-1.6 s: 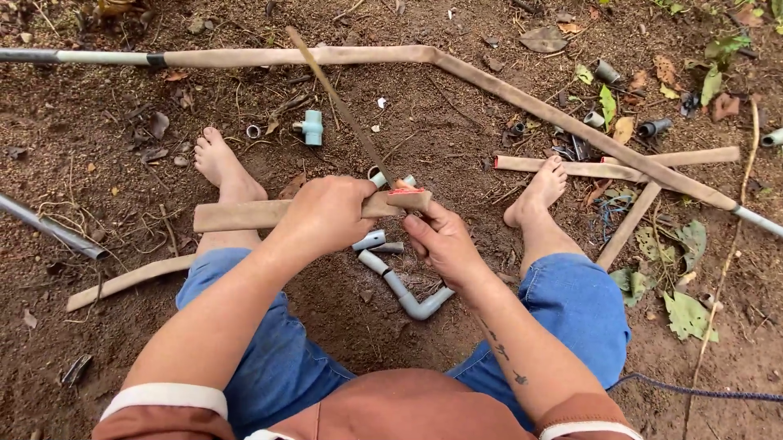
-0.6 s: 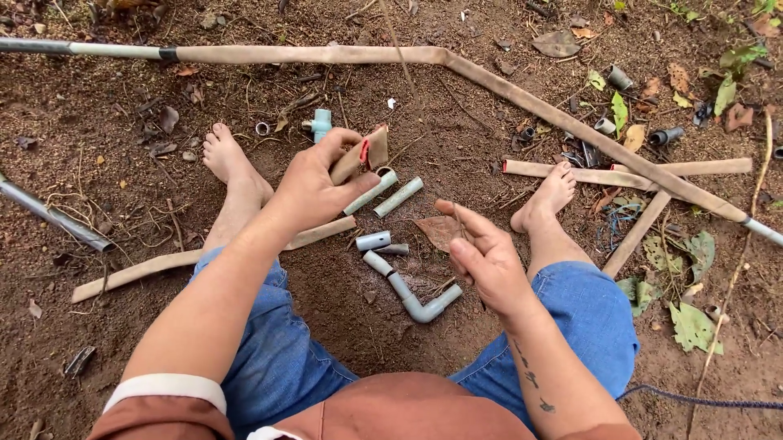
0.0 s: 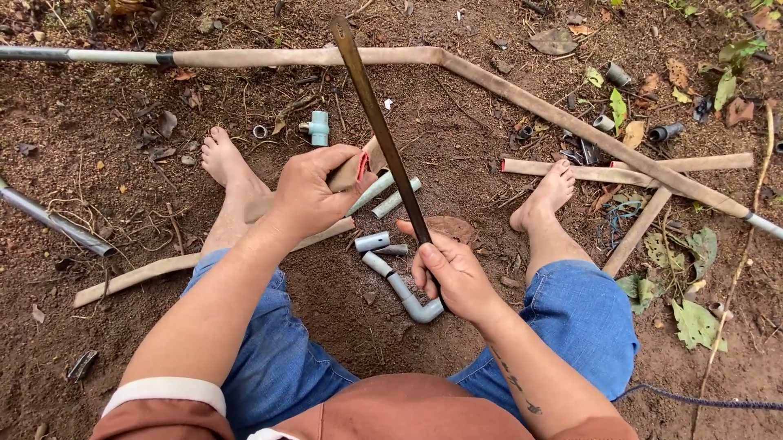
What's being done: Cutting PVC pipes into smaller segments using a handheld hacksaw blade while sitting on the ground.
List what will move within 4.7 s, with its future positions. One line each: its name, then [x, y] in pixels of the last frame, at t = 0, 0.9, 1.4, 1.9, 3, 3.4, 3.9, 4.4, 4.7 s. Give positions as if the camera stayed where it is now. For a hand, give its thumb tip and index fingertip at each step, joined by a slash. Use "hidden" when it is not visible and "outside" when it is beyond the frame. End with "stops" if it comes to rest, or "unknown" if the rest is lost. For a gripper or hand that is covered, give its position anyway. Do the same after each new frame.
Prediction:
hacksaw blade with black taped handle: [389, 149] [328, 125] [322, 143] [344, 130] [364, 120] [398, 123] [453, 148] [499, 119] [526, 102]
tan flat hose length with red lining: [312, 186] [290, 198] [288, 207] [288, 205] [316, 215] [353, 202] [333, 217] [141, 186] [153, 215]
small tan hose offcut: [377, 153] [414, 180] [405, 183] [414, 187] [402, 173] [405, 188] [409, 215] [446, 228] [495, 172]
left hand: [368, 175]/[364, 165] [363, 197]/[363, 201] [363, 201]/[357, 207] [364, 194]/[361, 200] [371, 211]/[376, 180] [383, 204]/[386, 180] [378, 210]/[393, 208] [205, 104]/[198, 103] [231, 141]/[217, 154]
right hand: [426, 245]/[402, 230] [382, 233]/[406, 212] [383, 224]/[409, 228] [386, 227]/[410, 226] [405, 223]/[396, 232] [414, 218]/[399, 216] [411, 213]/[422, 188] [446, 238]/[460, 227] [499, 177]/[522, 161]

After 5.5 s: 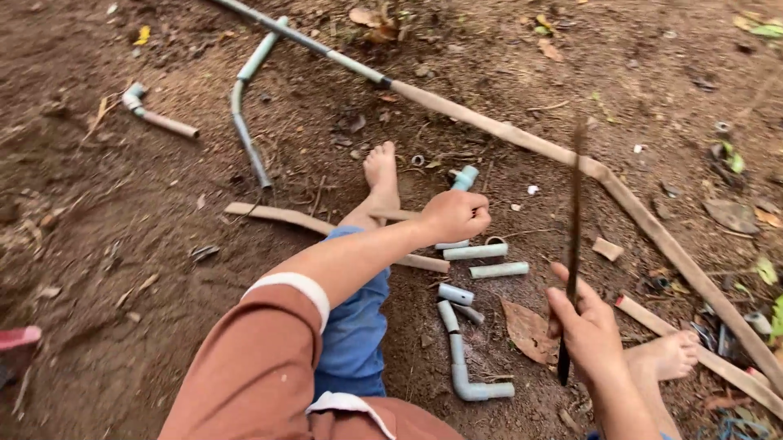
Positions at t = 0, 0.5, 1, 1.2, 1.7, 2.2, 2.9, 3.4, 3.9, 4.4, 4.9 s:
hacksaw blade with black taped handle: [574, 244] [544, 225] [556, 303] [562, 337] [585, 266] [608, 196] [652, 187] [647, 182] [621, 166] [595, 162] [600, 166]
tan flat hose length with red lining: [410, 216] [445, 205] [517, 243] [612, 246] [558, 213] [514, 104] [523, 155] [533, 165] [513, 173] [509, 165] [510, 164]
left hand: [479, 213]/[474, 222] [501, 284]/[489, 276] [535, 328]/[546, 321] [532, 276]/[542, 238] [535, 254]/[548, 251] [540, 137]/[536, 156] [591, 191]/[574, 201] [597, 199]/[583, 210] [576, 189]/[557, 199] [575, 191]/[559, 202] [569, 193]/[556, 203]
right hand: [549, 297]/[552, 268] [517, 276]/[501, 280] [523, 289]/[518, 288] [580, 276]/[578, 282] [586, 281]/[583, 259] [595, 276]/[580, 263] [580, 272]/[587, 276] [564, 272]/[590, 280] [575, 266]/[593, 278] [583, 263]/[589, 291] [591, 265]/[594, 291]

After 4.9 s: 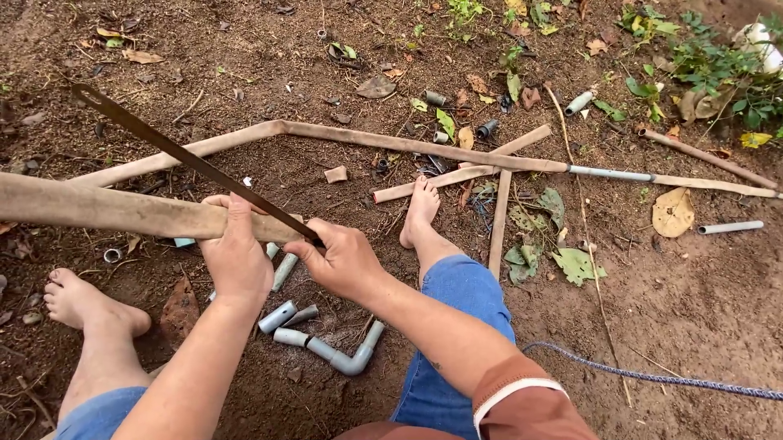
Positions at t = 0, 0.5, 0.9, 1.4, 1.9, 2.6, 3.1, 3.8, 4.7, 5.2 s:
hacksaw blade with black taped handle: [202, 166] [208, 184] [233, 174] [248, 154] [282, 137] [247, 163] [215, 196] [253, 192] [187, 225] [177, 226]
tan flat hose length with red lining: [147, 214] [146, 212] [152, 210] [158, 219] [155, 228] [155, 217] [137, 232] [149, 272] [149, 261] [142, 250]
left hand: [227, 194]/[230, 208] [247, 202]/[240, 215] [249, 196]/[254, 214] [243, 197]/[252, 213] [245, 197]/[258, 212] [247, 197]/[255, 215] [236, 216]/[246, 228] [237, 232]/[241, 240] [245, 235]/[250, 250] [241, 234]/[243, 245]
right hand: [278, 242]/[306, 253] [287, 247]/[312, 256] [291, 247]/[314, 260] [292, 245]/[315, 258] [291, 239]/[312, 248] [291, 249]/[315, 262] [281, 263]/[307, 280] [280, 270]/[308, 271] [278, 274]/[300, 284] [267, 282]/[294, 284]

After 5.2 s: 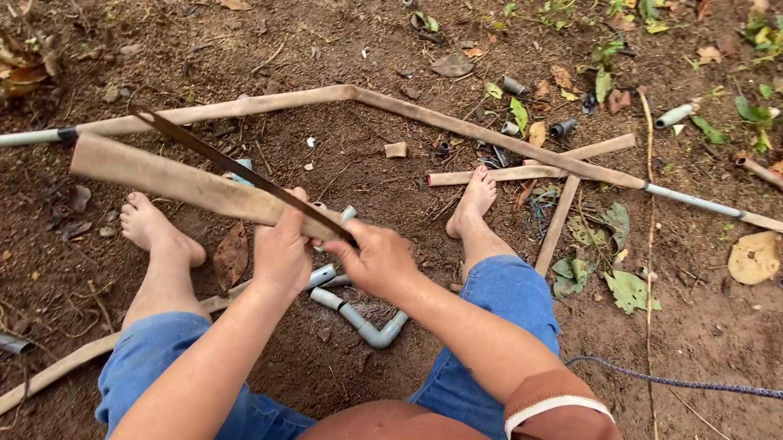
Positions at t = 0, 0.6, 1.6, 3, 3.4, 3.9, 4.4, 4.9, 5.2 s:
hacksaw blade with black taped handle: [245, 175] [256, 164] [323, 156] [360, 206] [335, 191] [314, 205] [311, 197] [316, 193] [297, 202]
tan flat hose length with red lining: [208, 192] [208, 178] [244, 167] [285, 159] [270, 198] [241, 214] [227, 208] stops
left hand: [298, 192]/[298, 204] [295, 180]/[292, 199] [326, 197]/[327, 205] [304, 154]/[325, 161] [280, 182]/[300, 191] [236, 198]/[271, 200] [221, 202]/[262, 199] [220, 205]/[263, 206] [221, 207]/[264, 209]
right hand: [319, 244]/[342, 251] [327, 249]/[330, 260] [332, 261]/[345, 252] [347, 206]/[350, 209] [351, 237]/[353, 233] [323, 255]/[333, 257] [314, 260]/[324, 256] [318, 257]/[324, 251] [318, 268]/[330, 277]

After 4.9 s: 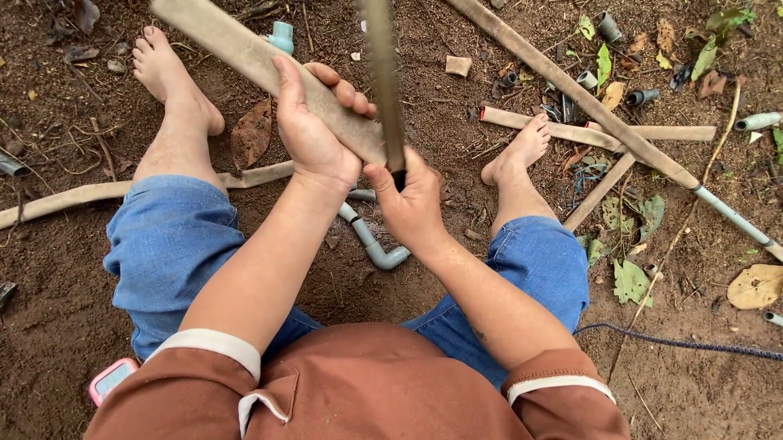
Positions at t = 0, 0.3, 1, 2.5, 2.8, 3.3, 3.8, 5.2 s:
hacksaw blade with black taped handle: [388, 86] [364, 90] [381, 43] [342, 154] [343, 152] [343, 152] [362, 170] [337, 160]
tan flat hose length with red lining: [272, 73] [274, 74] [212, 3] outside outside outside outside [231, 34]
left hand: [271, 63]/[323, 81] [273, 65]/[324, 86] [280, 15]/[281, 9] outside outside outside outside/[289, 16] [261, 29]/[277, 56]
right hand: [370, 166]/[374, 160] [367, 179]/[375, 192] [418, 161]/[417, 153] [408, 220]/[404, 229] [410, 220]/[410, 231] [408, 222]/[406, 232] [393, 234]/[361, 206] [350, 197]/[359, 208]

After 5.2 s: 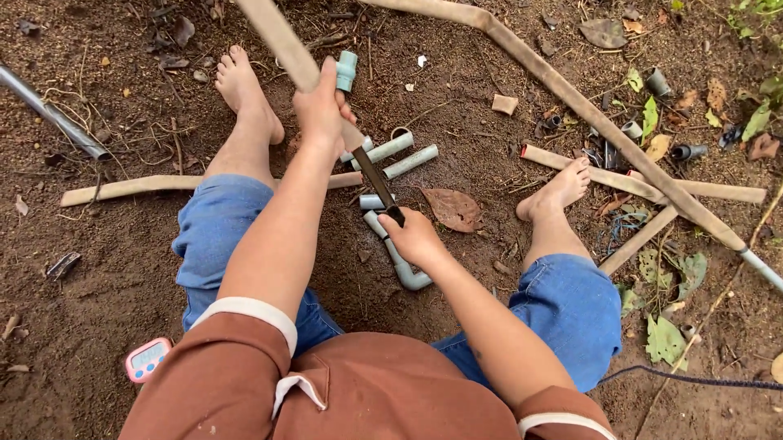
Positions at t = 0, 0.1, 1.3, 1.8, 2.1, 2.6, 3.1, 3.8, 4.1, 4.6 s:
hacksaw blade with black taped handle: [377, 183] [376, 179] [384, 240] [392, 215] [398, 194] [389, 238] [381, 239] [407, 211] [402, 235] [389, 217]
tan flat hose length with red lining: [300, 64] [302, 53] [337, 74] [348, 60] [339, 56] [320, 68] [329, 65] [321, 52] [326, 73] [339, 57]
left hand: [326, 61]/[336, 85] [298, 24]/[325, 51] [356, 59]/[367, 83] [375, 49]/[381, 66] [371, 54]/[374, 63] [305, 44]/[330, 67] [348, 50]/[355, 60] [331, 32]/[339, 52] [301, 31]/[331, 66] [358, 45]/[366, 65]
right hand: [385, 220]/[391, 231] [393, 220]/[384, 245] [392, 277]/[392, 295] [390, 251]/[396, 269] [404, 233]/[397, 234] [424, 290]/[421, 317] [391, 285]/[385, 291] [455, 246]/[414, 267] [431, 298]/[432, 307] [395, 255]/[393, 262]

